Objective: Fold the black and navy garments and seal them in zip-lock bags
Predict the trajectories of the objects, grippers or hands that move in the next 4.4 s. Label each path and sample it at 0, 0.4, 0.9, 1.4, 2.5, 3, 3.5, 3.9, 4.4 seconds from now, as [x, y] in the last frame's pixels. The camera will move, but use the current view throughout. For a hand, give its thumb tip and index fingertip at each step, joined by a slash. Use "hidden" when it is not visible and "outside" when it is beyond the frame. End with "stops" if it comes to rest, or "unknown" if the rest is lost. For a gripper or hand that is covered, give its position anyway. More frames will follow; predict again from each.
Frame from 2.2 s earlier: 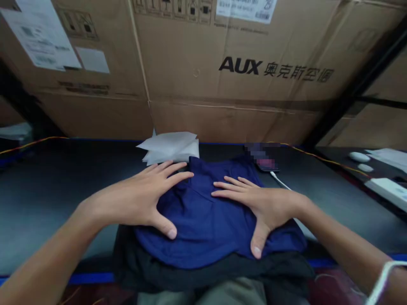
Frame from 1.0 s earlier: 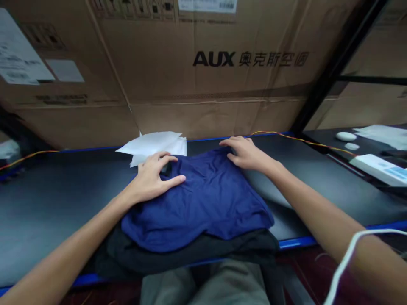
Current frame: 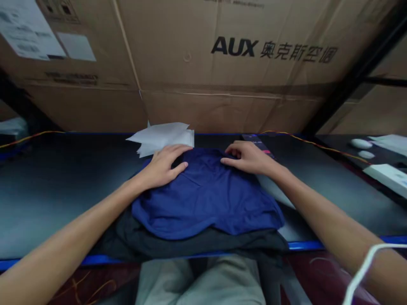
left hand: [188, 163]/[192, 150] [189, 163]/[192, 151] [188, 167]/[195, 156] [185, 166]/[192, 155] [180, 151]/[173, 144] [176, 158]/[178, 157] [174, 167]/[180, 171] [183, 193]/[181, 191] [175, 205]/[171, 209]
right hand: [222, 161]/[226, 158] [228, 156]/[220, 153] [230, 154]/[223, 157] [229, 163]/[220, 153] [240, 155]/[242, 152] [244, 151]/[243, 148] [237, 175]/[241, 173] [252, 241]/[235, 210] [242, 198]/[241, 197]

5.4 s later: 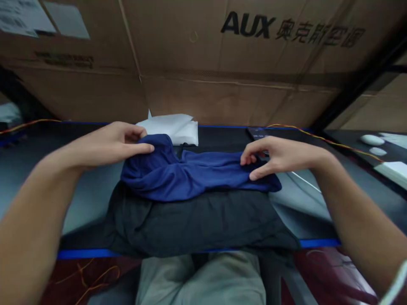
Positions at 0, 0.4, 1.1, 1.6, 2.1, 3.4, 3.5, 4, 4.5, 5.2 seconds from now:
navy garment: [200, 172] [219, 173] [208, 166] [208, 167] [203, 170] [212, 159] [208, 161] [195, 173] [193, 169] [248, 118]
frosted zip-lock bag: [164, 124] [164, 124] [164, 124] [164, 124] [164, 124] [164, 124] [164, 124] [164, 124] [171, 103] [175, 168]
left hand: [157, 149]/[141, 147] [202, 173]/[205, 157] [176, 161]/[174, 144] [196, 175]/[201, 139] [178, 173]/[188, 172] [209, 194]/[219, 180] [207, 196]/[219, 182] [176, 191]/[194, 186] [155, 88]/[161, 92] [203, 170]/[190, 166]
right hand: [250, 180]/[244, 168] [246, 185]/[239, 174] [242, 164]/[239, 158] [240, 163]/[236, 158] [238, 163]/[235, 158] [225, 153]/[214, 135] [214, 162]/[199, 146] [197, 178]/[185, 159] [207, 177]/[203, 163] [247, 115]/[240, 112]

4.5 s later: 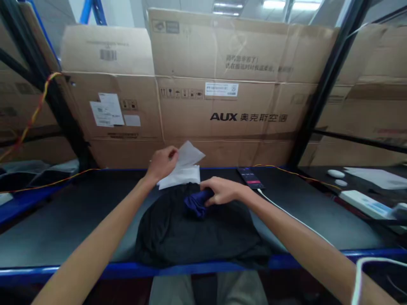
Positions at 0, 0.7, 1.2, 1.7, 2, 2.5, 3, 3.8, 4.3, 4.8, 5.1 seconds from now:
navy garment: [198, 202] [228, 168] [220, 176] [216, 184] [211, 196] [215, 199] [212, 193] [209, 201] [203, 188] hidden hidden
frosted zip-lock bag: [184, 159] [186, 202] [185, 197] [186, 201] [184, 200] [196, 189] [198, 182] [202, 194] [197, 195] [182, 202] [206, 181]
left hand: [177, 154]/[179, 155] [205, 202]/[196, 200] [193, 186]/[197, 191] [195, 192]/[196, 193] [196, 185]/[195, 176] [207, 192]/[208, 184] [201, 193]/[205, 187] [215, 200]/[215, 189] [204, 180]/[197, 171] [187, 171]/[187, 165] [188, 169]/[197, 169]
right hand: [207, 207]/[205, 197] [226, 167]/[224, 164] [220, 176]/[216, 169] [216, 185]/[211, 177] [208, 200]/[202, 191] [209, 198]/[203, 190] [206, 188]/[204, 179] [207, 198]/[202, 189] [211, 177]/[209, 175] [210, 189]/[209, 188] [223, 167]/[224, 168]

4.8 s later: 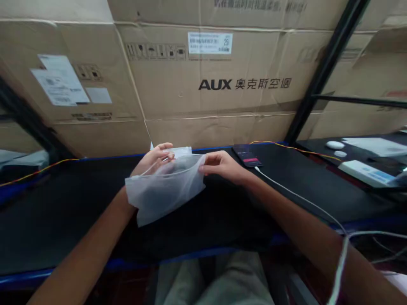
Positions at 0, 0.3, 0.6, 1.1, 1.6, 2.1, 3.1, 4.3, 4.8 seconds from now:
black garment: [196, 216] [196, 216] [196, 216] [196, 216] [196, 216] [196, 216] [196, 216] [204, 207] [196, 204]
frosted zip-lock bag: [167, 188] [194, 162] [192, 168] [191, 169] [195, 158] [176, 140] [208, 153] stops
left hand: [170, 151]/[170, 145] [169, 148]/[183, 148] [188, 162]/[186, 157] [182, 155]/[178, 154] [181, 157]/[178, 157] [166, 145]/[164, 146] [195, 190]/[198, 181] [186, 209]/[189, 202] [177, 239]/[180, 243]
right hand: [200, 171]/[199, 169] [214, 144]/[217, 146] [205, 156]/[203, 153] [205, 162]/[200, 159] [211, 163]/[211, 160] [206, 152]/[210, 141] [216, 156]/[215, 153] [229, 217]/[225, 206] [232, 234]/[232, 226]

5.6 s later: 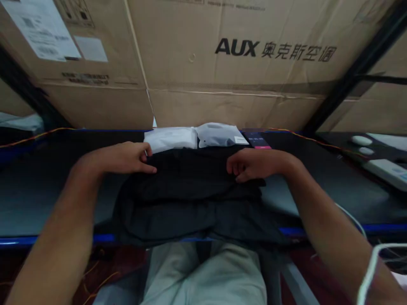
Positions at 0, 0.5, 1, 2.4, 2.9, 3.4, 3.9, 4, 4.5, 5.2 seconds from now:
black garment: [194, 176] [198, 176] [211, 177] [207, 175] [204, 164] [207, 174] [200, 169] [198, 170] [219, 160] [225, 156]
frosted ROCKBROS zip-lock bag: [170, 139] [170, 139] [170, 139] [170, 139] [170, 139] [170, 139] [170, 139] [179, 133] [172, 139] [179, 157]
left hand: [155, 170]/[150, 161] [162, 157]/[159, 155] [191, 174]/[197, 163] [193, 169]/[183, 157] [189, 159]/[187, 142] [202, 191]/[207, 174] [178, 146]/[178, 137] [175, 139]/[175, 136] [170, 129]/[165, 126] [191, 172]/[191, 163]
right hand: [241, 181]/[232, 177] [241, 181]/[232, 177] [240, 182]/[231, 177] [223, 165]/[218, 162] [223, 168]/[218, 163] [211, 162]/[215, 160] [205, 173]/[208, 154] [208, 171]/[205, 154] [218, 152]/[217, 148] [223, 143]/[221, 139]

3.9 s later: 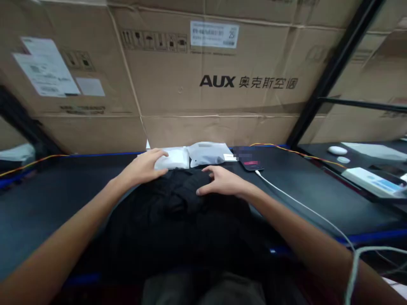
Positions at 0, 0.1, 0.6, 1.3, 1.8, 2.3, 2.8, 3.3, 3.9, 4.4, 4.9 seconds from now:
black garment: [189, 191] [186, 194] [205, 183] [212, 178] [208, 180] [205, 190] [203, 191] [196, 193] [191, 170] hidden hidden
frosted ROCKBROS zip-lock bag: [169, 158] [168, 158] [160, 166] [166, 185] [168, 182] [170, 189] [180, 173] [185, 185] [180, 183] [178, 191] [181, 179]
left hand: [169, 169]/[169, 159] [165, 162]/[166, 159] [160, 154]/[156, 150] [181, 195]/[181, 185] [182, 176]/[186, 175] [184, 173]/[183, 174] [192, 190]/[200, 174] [194, 189]/[197, 175] [180, 170]/[175, 157] [169, 162]/[173, 163] [181, 166]/[183, 160]
right hand: [194, 195]/[198, 174] [197, 193]/[195, 175] [205, 174]/[205, 170] [209, 165]/[208, 161] [207, 172]/[202, 167] [201, 183]/[194, 178] [195, 174]/[196, 171] [192, 188]/[191, 181] [201, 161]/[200, 155] [208, 156]/[207, 157] [201, 165]/[198, 160]

